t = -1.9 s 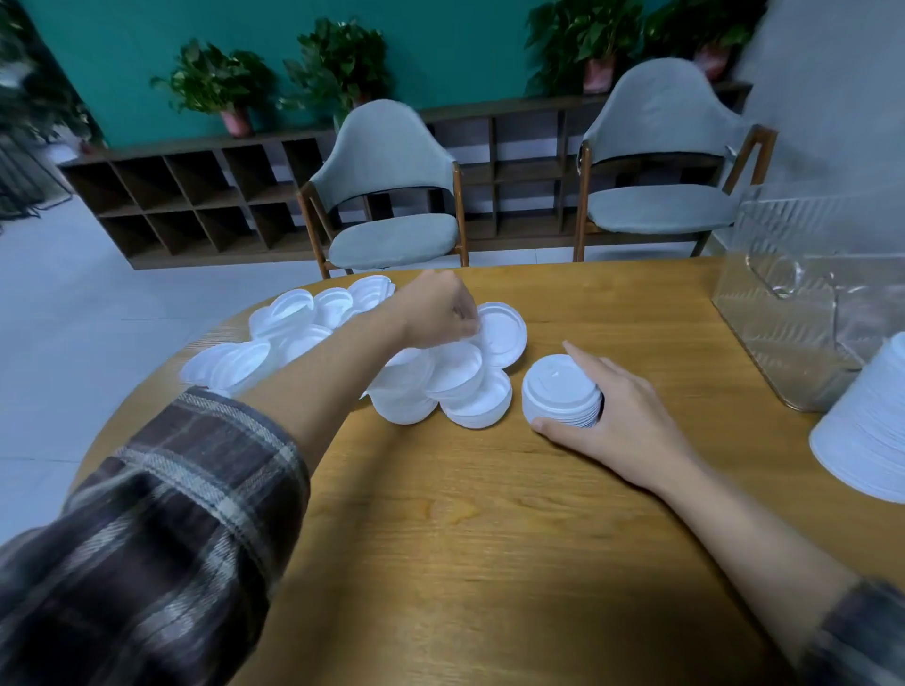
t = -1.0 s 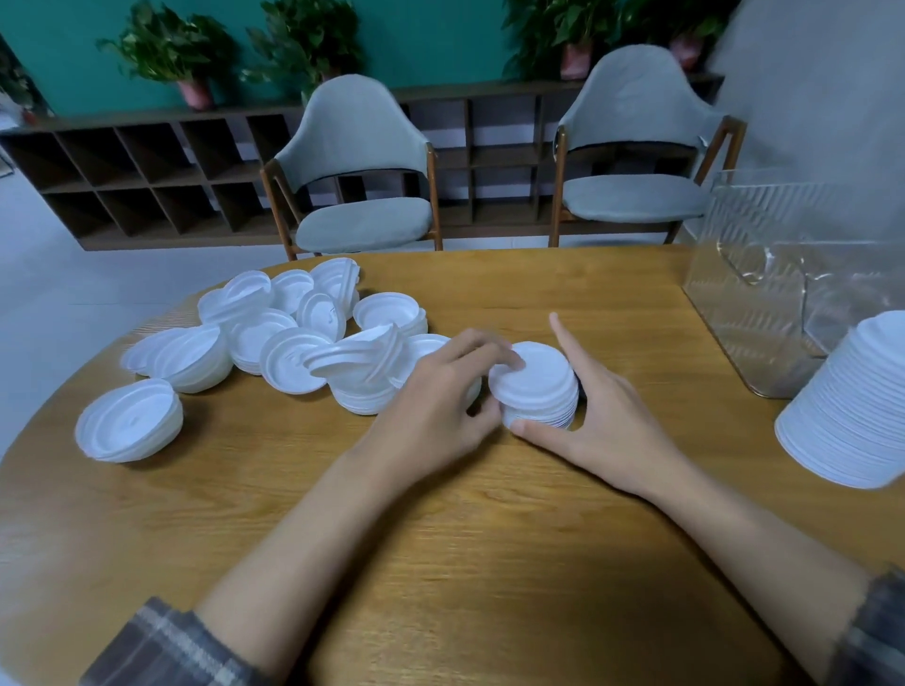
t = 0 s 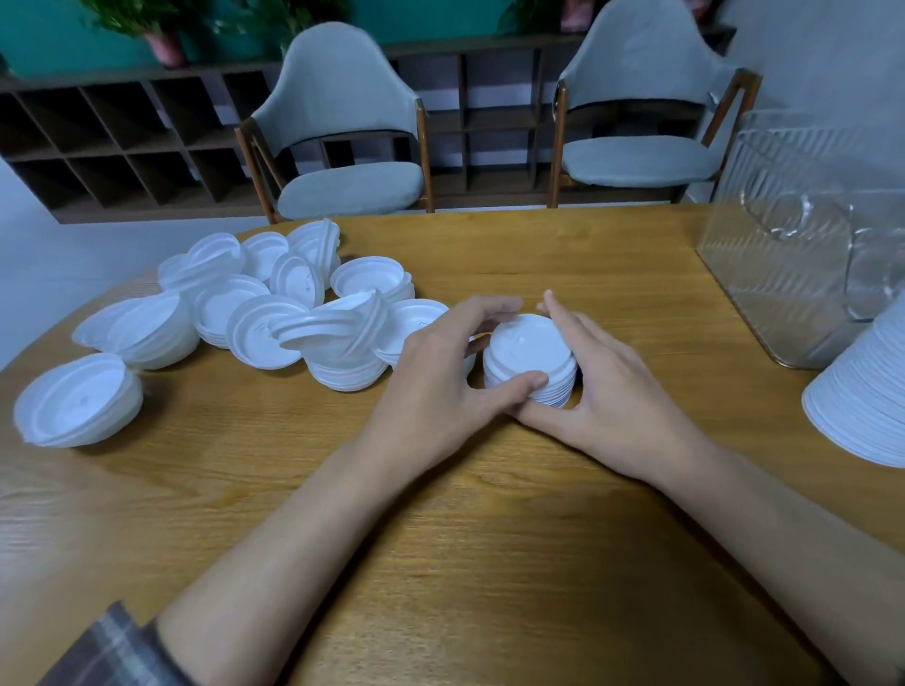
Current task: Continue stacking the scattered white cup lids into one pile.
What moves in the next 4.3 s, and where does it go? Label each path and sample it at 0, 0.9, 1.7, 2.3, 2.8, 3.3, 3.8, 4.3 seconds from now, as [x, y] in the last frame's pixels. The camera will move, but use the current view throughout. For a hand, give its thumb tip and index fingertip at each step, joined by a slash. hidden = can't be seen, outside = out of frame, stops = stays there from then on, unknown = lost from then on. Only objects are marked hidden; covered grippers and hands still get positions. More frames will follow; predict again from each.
white cup lid: hidden [455, 303] [527, 343] [526, 344] [531, 348] [531, 348] [531, 348] hidden
white cup lid: hidden hidden [464, 352] [464, 352] [464, 352] [457, 315] [473, 307] [513, 350]
left hand: [541, 378]/[518, 308] [465, 329]/[453, 294] [532, 371]/[508, 314] [554, 377]/[515, 322] [506, 352]/[497, 320] [450, 352]/[468, 315] [433, 325]/[442, 250] [476, 339]/[489, 324]
right hand: [506, 403]/[547, 289] [509, 395]/[544, 293] [511, 398]/[530, 307] [504, 406]/[528, 289] [502, 405]/[529, 293] [509, 401]/[541, 292] [507, 400]/[530, 290] [501, 413]/[511, 302]

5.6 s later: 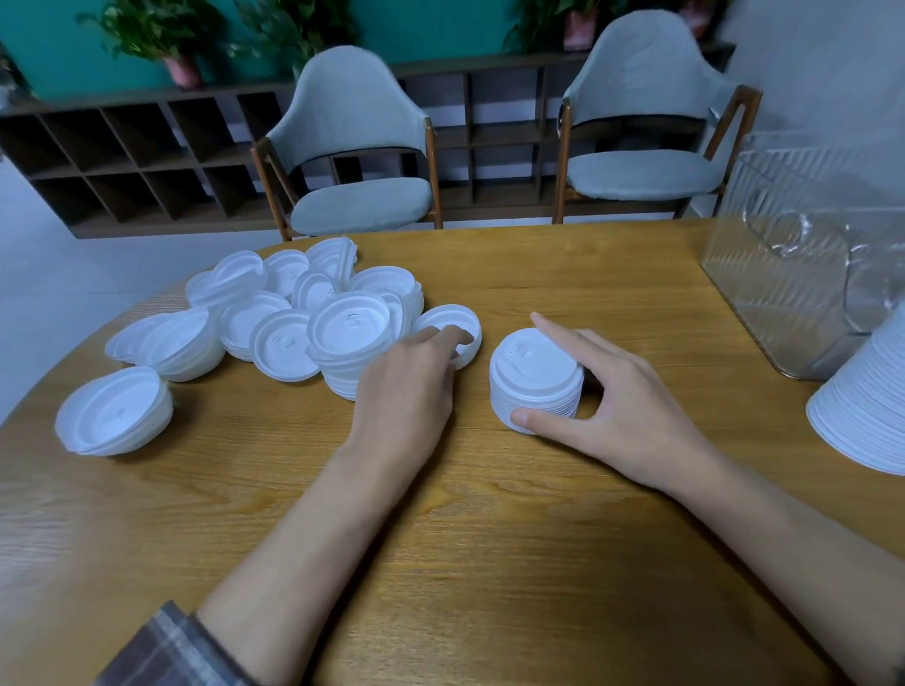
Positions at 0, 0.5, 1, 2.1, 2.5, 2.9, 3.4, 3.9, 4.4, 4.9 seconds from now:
white cup lid: [448, 332] [464, 305] [532, 354] [540, 358] [540, 358] hidden hidden hidden hidden hidden
white cup lid: hidden [460, 347] [460, 347] [461, 333] [479, 298] [520, 342] [524, 355] [526, 361] stops
white cup lid: [351, 325] [351, 325] [351, 325] [351, 325] [351, 325] [351, 325] [351, 325] [351, 325] [358, 328] [459, 313]
left hand: [440, 363]/[464, 333] [439, 313]/[426, 265] [531, 358]/[508, 339] [466, 363]/[474, 332] [453, 315]/[452, 294] [483, 346]/[495, 313] [527, 380]/[516, 323] [549, 384]/[507, 349] [439, 344]/[400, 293] [469, 343]/[488, 288]
right hand: [519, 419]/[533, 314] [521, 410]/[537, 311] [519, 408]/[535, 306] [525, 411]/[540, 314] [527, 400]/[546, 309] [522, 403]/[543, 298] [520, 412]/[535, 305] [515, 423]/[525, 314] stops

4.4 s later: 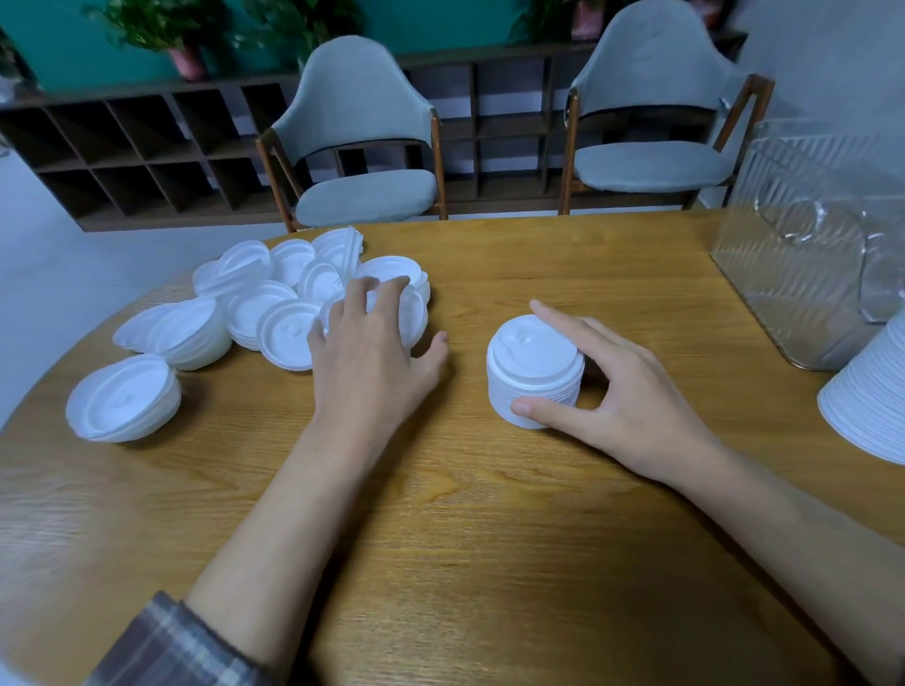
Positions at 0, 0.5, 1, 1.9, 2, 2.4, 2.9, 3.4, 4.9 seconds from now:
white cup lid: [365, 314] [466, 299] [470, 300] [522, 342] [524, 342] [539, 340] [536, 345] [553, 336] hidden
white cup lid: hidden hidden [473, 363] [473, 363] [473, 363] [473, 363] [473, 363] [466, 356] [538, 335]
left hand: [445, 333]/[406, 282] [476, 331]/[495, 276] [469, 296]/[463, 258] [522, 332]/[512, 308] [530, 341]/[524, 328] [537, 371]/[524, 306] [562, 374]/[517, 329] [492, 368]/[470, 322] [549, 363]/[524, 306]
right hand: [522, 409]/[533, 303] [520, 409]/[531, 305] [521, 405]/[539, 303] [523, 398]/[536, 302] [523, 398]/[538, 302] [526, 394]/[549, 284] [526, 402]/[538, 297] [533, 391]/[554, 295] [528, 393]/[545, 291]

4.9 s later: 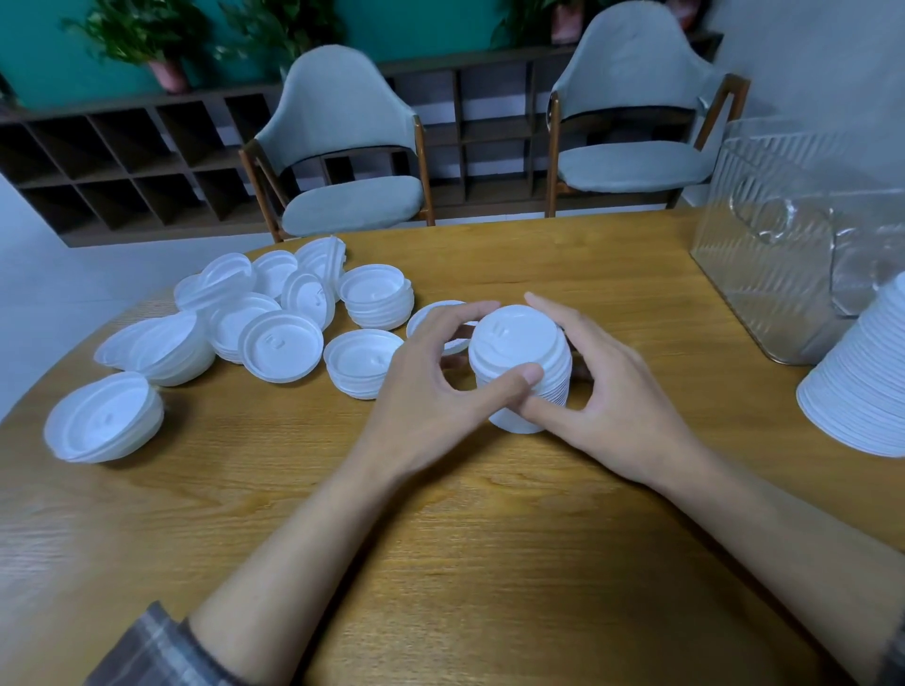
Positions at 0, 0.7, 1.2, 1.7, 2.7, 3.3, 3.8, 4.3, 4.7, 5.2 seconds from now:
white cup lid: [440, 325] [440, 325] [440, 325] [441, 334] [517, 332] [522, 337] stops
white cup lid: [363, 355] [363, 355] [363, 355] [363, 355] [363, 355] [363, 355] [363, 355] [376, 355] [441, 330] [434, 299]
left hand: [530, 366]/[504, 310] [524, 368]/[507, 307] [495, 332]/[486, 295] [441, 360]/[462, 343] [498, 340]/[495, 307] [537, 364]/[508, 303] [531, 363]/[509, 311] [430, 358]/[408, 320] [441, 354]/[445, 345] [445, 333]/[436, 329]
right hand: [509, 397]/[524, 295] [509, 401]/[519, 304] [504, 410]/[519, 302] [507, 407]/[527, 302] [511, 395]/[545, 271] [514, 398]/[533, 293] [508, 401]/[523, 303] stops

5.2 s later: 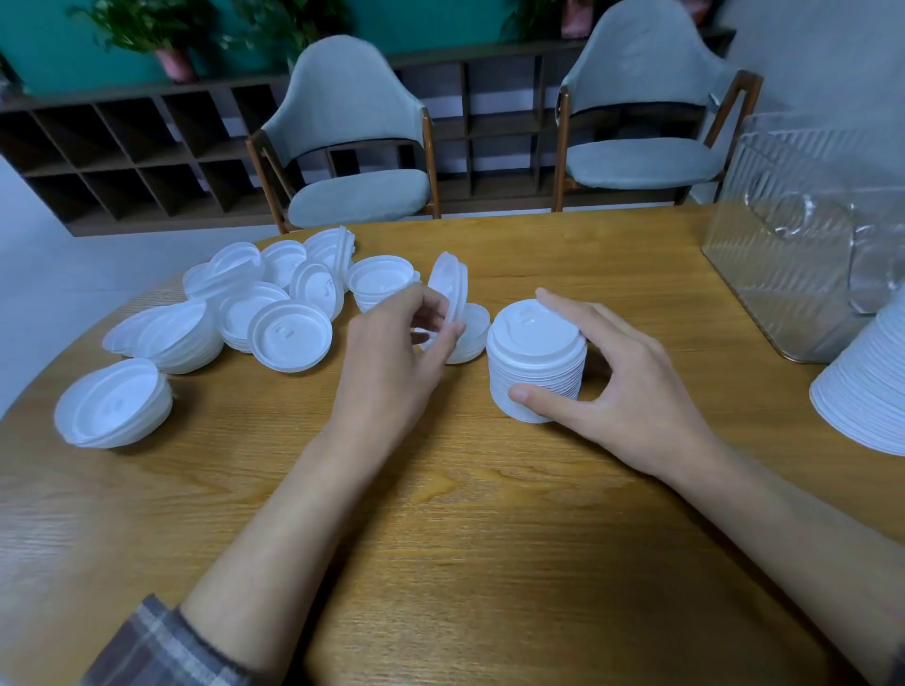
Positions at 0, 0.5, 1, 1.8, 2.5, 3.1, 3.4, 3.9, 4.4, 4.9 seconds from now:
white cup lid: [448, 290] [489, 293] [528, 329] [530, 332] [539, 327] [539, 327] hidden hidden hidden hidden
white cup lid: [465, 334] [465, 334] [465, 334] [465, 334] [458, 328] [455, 281] [513, 310] [530, 327] stops
left hand: [456, 325]/[448, 321] [463, 320]/[462, 260] [528, 352]/[504, 292] [547, 356]/[511, 310] [465, 360]/[456, 355] [439, 294]/[430, 275] [474, 317]/[467, 284] [543, 355]/[510, 296] [544, 358]/[522, 294] [462, 370]/[465, 339]
right hand: [517, 397]/[536, 296] [520, 384]/[546, 275] [521, 387]/[539, 288] [511, 400]/[530, 291] [519, 392]/[540, 287] [520, 374]/[543, 286] [518, 378]/[548, 275] [518, 385]/[537, 285] [512, 398]/[529, 294] [513, 408]/[536, 290]

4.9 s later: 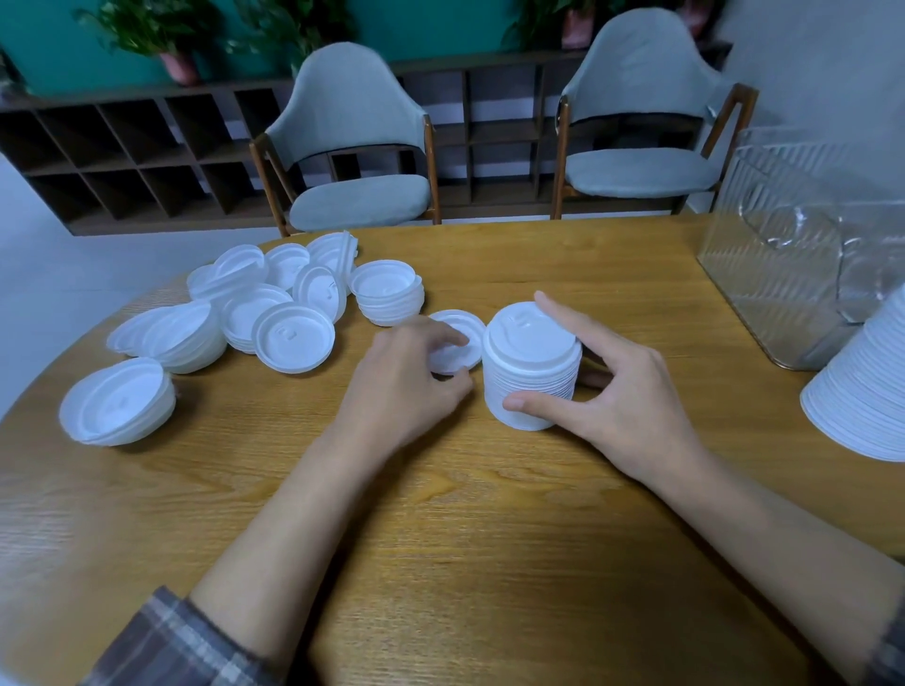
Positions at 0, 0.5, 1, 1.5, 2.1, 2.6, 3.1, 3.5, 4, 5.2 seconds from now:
white cup lid: [452, 341] [453, 305] [513, 313] [528, 330] [532, 332] [532, 332] [532, 332] [532, 332] hidden hidden
white cup lid: [383, 280] [383, 280] [383, 280] [383, 280] [383, 280] [399, 289] [442, 308] [447, 280] [530, 327] [537, 331]
short stack of white cup lids: [389, 303] [389, 303] [389, 303] [389, 303] [389, 303] [415, 312] [449, 346] [444, 337] stops
left hand: [463, 373]/[466, 343] [450, 321]/[445, 301] [467, 307]/[477, 290] [538, 348]/[510, 310] [472, 311]/[468, 304] [403, 329]/[421, 300] [458, 329]/[447, 302] [410, 284]/[410, 261] [503, 312]/[510, 298] [440, 339]/[446, 313]
right hand: [512, 410]/[535, 296] [511, 404]/[534, 297] [514, 388]/[553, 268] [515, 389]/[535, 290] [510, 401]/[528, 299] [510, 400]/[528, 299] [513, 401]/[535, 304] [512, 400]/[536, 304] [518, 388]/[552, 275] [518, 396]/[538, 294]

